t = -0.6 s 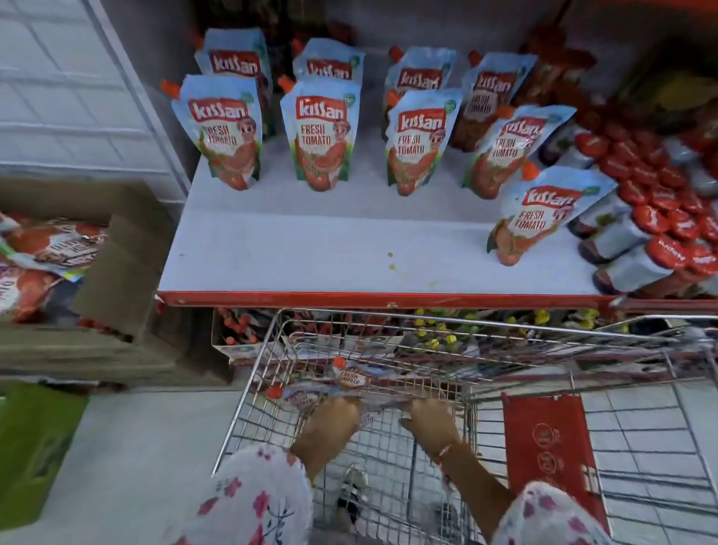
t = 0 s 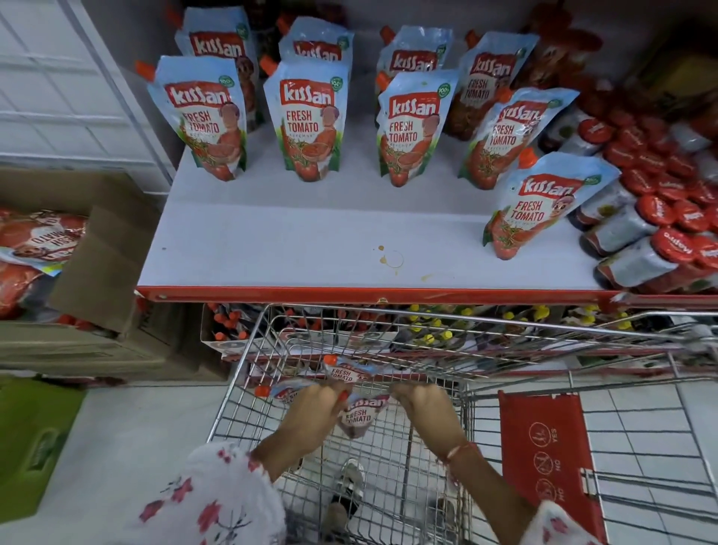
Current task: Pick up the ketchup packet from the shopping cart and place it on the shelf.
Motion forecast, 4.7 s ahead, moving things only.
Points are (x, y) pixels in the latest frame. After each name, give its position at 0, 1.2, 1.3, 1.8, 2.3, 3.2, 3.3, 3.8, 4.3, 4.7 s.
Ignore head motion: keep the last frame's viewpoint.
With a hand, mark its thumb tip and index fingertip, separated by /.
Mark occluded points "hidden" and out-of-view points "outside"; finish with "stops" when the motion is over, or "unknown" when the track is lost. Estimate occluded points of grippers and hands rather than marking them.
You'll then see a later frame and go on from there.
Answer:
Kissan ketchup pouch with orange cap: (361, 410) (435, 207) (433, 212) (433, 220) (441, 217) stops
Kissan ketchup pouch with orange cap: (349, 372) (349, 372) (349, 372) (349, 372) (349, 372) (347, 373) (346, 371) (323, 263) (306, 209) (308, 214)
left hand: (348, 397)/(349, 388) (419, 170)/(420, 158) (420, 173)/(421, 160) (425, 181)/(424, 163) (379, 294)/(376, 286) (324, 372)/(330, 344) (321, 369)/(328, 338) (277, 210)/(288, 197) (263, 166)/(267, 159) (269, 177)/(267, 153)
right hand: (398, 391)/(388, 386) (493, 153)/(491, 148) (491, 160)/(490, 155) (493, 170)/(491, 164) (414, 284)/(414, 274) (389, 361)/(375, 357) (388, 354)/(374, 349) (389, 219)/(381, 207) (354, 162)/(347, 153) (351, 175)/(353, 149)

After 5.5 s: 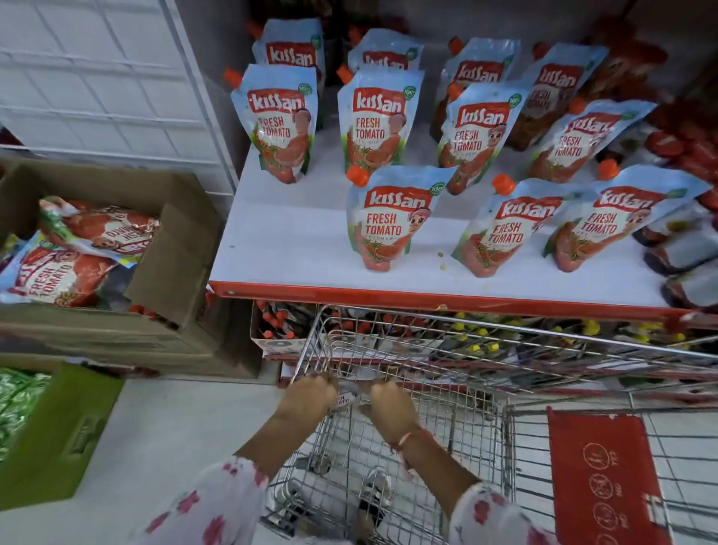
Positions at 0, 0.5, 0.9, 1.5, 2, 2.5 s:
Kissan ketchup pouch with orange cap: (349, 396) (359, 407) (339, 365) (251, 204) (254, 201) (257, 202)
left hand: (310, 394)/(325, 381) (331, 399)/(336, 381) (310, 338)/(309, 319) (209, 159)/(208, 147) (213, 159)/(210, 146) (218, 163)/(214, 134)
right hand: (358, 405)/(356, 388) (390, 390)/(382, 389) (387, 341)/(380, 329) (291, 163)/(291, 156) (286, 154)/(287, 145) (286, 153)/(285, 141)

